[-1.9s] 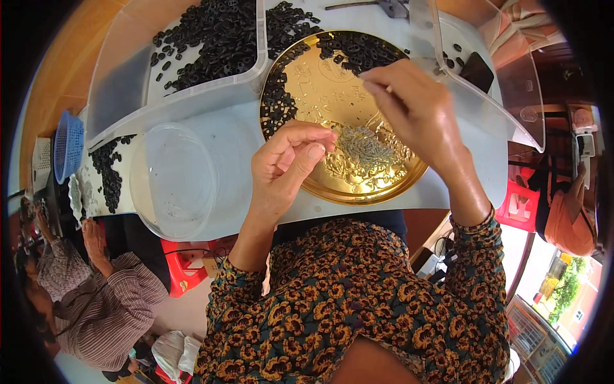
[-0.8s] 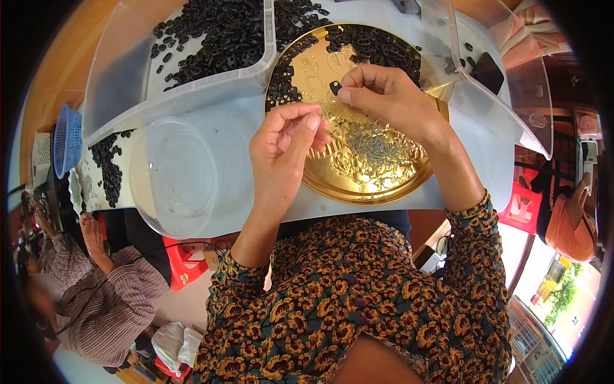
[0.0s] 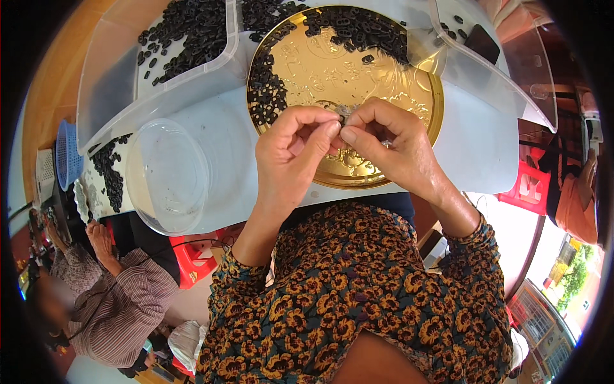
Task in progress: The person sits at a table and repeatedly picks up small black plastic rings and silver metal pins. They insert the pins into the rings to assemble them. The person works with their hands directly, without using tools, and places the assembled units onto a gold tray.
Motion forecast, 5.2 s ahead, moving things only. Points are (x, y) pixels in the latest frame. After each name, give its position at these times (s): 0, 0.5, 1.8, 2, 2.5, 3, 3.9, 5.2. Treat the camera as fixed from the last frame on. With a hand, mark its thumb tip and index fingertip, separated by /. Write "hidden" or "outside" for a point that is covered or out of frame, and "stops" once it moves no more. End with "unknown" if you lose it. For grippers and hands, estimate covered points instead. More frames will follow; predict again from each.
small black plastic ring: (342, 120) (333, 148) (299, 123) (298, 113) (287, 117) (292, 112) (322, 92) (324, 91)
left hand: (333, 128)/(332, 117) (328, 155)/(327, 143) (296, 129)/(293, 118) (295, 117)/(296, 108) (281, 123)/(283, 114) (287, 118)/(288, 110) (319, 99)/(319, 93) (321, 98)/(319, 91)
right hand: (349, 133)/(353, 132) (362, 138)/(364, 131) (342, 110)/(344, 103) (348, 90)/(353, 85) (341, 99)/(342, 95) (339, 88)/(339, 85) (342, 77)/(338, 83) (336, 84)/(342, 87)

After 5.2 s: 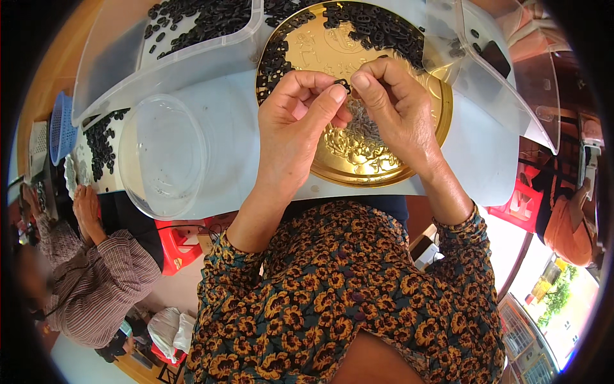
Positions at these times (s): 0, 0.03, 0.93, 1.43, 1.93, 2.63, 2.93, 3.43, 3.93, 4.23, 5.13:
small black plastic ring: (342, 85) (342, 86) (342, 87) (349, 94) (353, 97) (352, 95) (352, 100) (345, 98) (336, 97) (334, 95) (330, 88)
silver metal pin: (351, 86) (351, 87) (351, 86) (355, 94) (358, 97) (359, 95) (356, 100) hidden hidden hidden hidden
left hand: (339, 92)/(337, 85) (340, 92)/(337, 85) (340, 91)/(339, 86) (348, 97)/(346, 94) (352, 99)/(350, 95) (352, 98)/(351, 94) (352, 104)/(350, 99) (343, 100)/(342, 97) (333, 99)/(331, 96) (331, 98)/(330, 95) (325, 93)/(326, 87)
right hand: (355, 80)/(359, 84) (354, 80)/(358, 85) (361, 92)/(367, 83) (368, 102)/(371, 92) (366, 103)/(371, 103) (370, 99)/(372, 95) (364, 103)/(363, 105) (385, 81)/(382, 65) (379, 63)/(377, 51) (371, 44)/(372, 36) (369, 61)/(364, 48)

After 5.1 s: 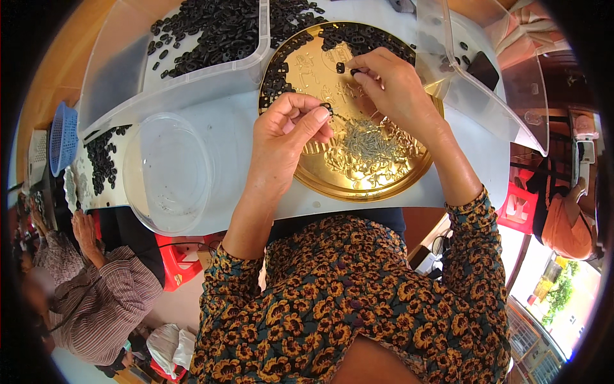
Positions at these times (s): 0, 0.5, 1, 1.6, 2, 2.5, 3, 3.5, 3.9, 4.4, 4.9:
small black plastic ring: (326, 108) (319, 105) (321, 103) (337, 104) (334, 102) (332, 102) (333, 101) (334, 101) (335, 103) (338, 102) (343, 117)
black oval plastic ring: (355, 72) (340, 89) (341, 89) (356, 96) (351, 97) (343, 99) (343, 95) (341, 96) (340, 99) (343, 97) (343, 115)
left hand: (321, 113)/(322, 107) (313, 110)/(317, 96) (317, 110)/(317, 97) (330, 111)/(330, 101) (329, 109)/(330, 100) (330, 108)/(329, 101) (331, 107)/(329, 100) (332, 107)/(329, 102) (333, 110)/(332, 106) (334, 111)/(333, 102) (355, 138)/(353, 102)
right hand: (362, 80)/(357, 67) (355, 91)/(344, 79) (353, 100)/(348, 78) (366, 98)/(354, 83) (363, 99)/(351, 82) (356, 104)/(347, 87) (352, 103)/(349, 88) (352, 102)/(349, 90) (351, 105)/(349, 94) (359, 104)/(351, 88) (363, 114)/(352, 76)

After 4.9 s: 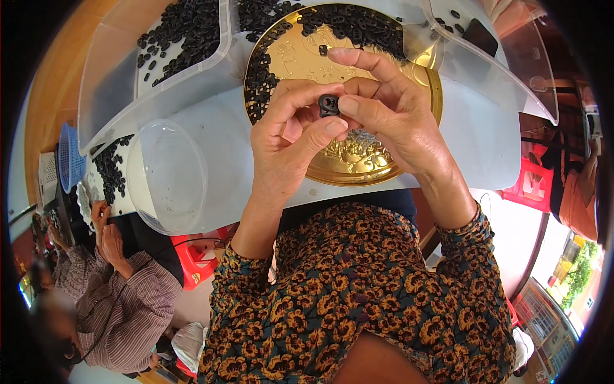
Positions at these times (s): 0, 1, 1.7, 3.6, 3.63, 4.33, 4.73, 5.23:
small black plastic ring: hidden hidden hidden (313, 146) (309, 149) (285, 169) (287, 166) (291, 166)
left hand: (343, 127)/(337, 89) (333, 128)/(330, 93) (314, 109)/(322, 96) (302, 146)/(304, 140) (300, 149)/(301, 143) (279, 174)/(278, 163) (283, 171)/(280, 160) (285, 169)/(281, 161)
right hand: (348, 101)/(334, 61) (341, 112)/(339, 51) (478, 5)/outside (341, 114)/(346, 111) (344, 103)/(350, 102) (360, 82)/(375, 88) (344, 97)/(349, 90) (304, 127)/(304, 122)

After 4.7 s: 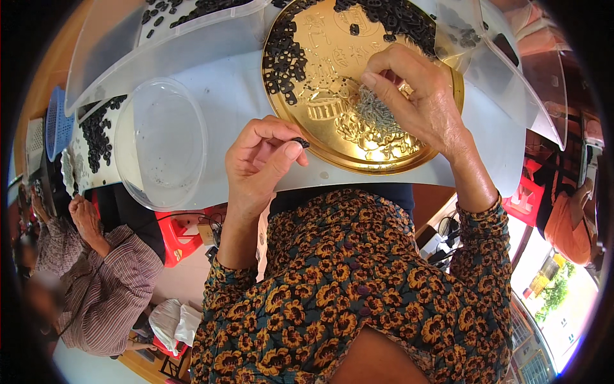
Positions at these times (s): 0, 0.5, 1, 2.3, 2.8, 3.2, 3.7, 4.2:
small black plastic ring: (300, 143) (303, 144) (304, 143) (304, 141) (310, 121) (346, 80) (354, 80) (356, 80)
left hand: (295, 148)/(292, 136) (296, 146)/(293, 137) (297, 146)/(296, 136) (297, 146)/(296, 136) (302, 126)/(301, 114) (338, 83)/(336, 74) (350, 86)/(350, 74) (352, 86)/(349, 75)
right hand: (372, 80)/(378, 73) (322, 103)/(323, 99) (383, 74)/(386, 71) (371, 69)/(377, 65) (373, 59)/(374, 68) (371, 68)/(366, 82) (369, 71)/(370, 87) (370, 69)/(372, 84)

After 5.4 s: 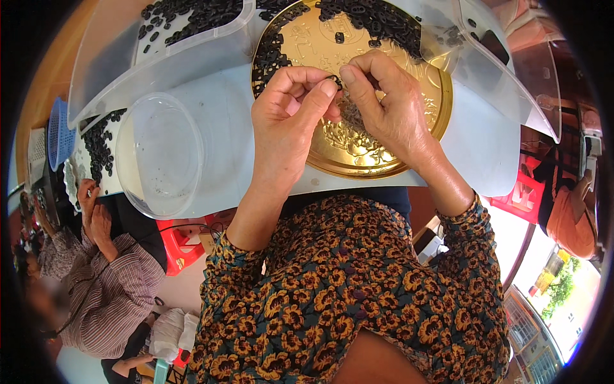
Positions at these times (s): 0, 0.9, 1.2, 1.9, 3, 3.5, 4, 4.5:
small black plastic ring: (334, 83) (338, 86) (338, 86) (333, 85) (343, 93) (332, 93) stops
black oval plastic ring: hidden hidden hidden hidden hidden hidden (334, 28) (341, 41)
left hand: (331, 85)/(329, 77) (336, 89)/(336, 81) (336, 89)/(336, 81) (330, 88)/(331, 80) (341, 96)/(340, 90) (328, 96)/(328, 90) stops
right hand: (345, 75)/(354, 70) (349, 78)/(354, 85) (348, 80)/(352, 85) (354, 90)/(359, 81) (354, 103)/(362, 99) (361, 45)/(355, 33) (344, 32)/(341, 21) (351, 41)/(348, 26)

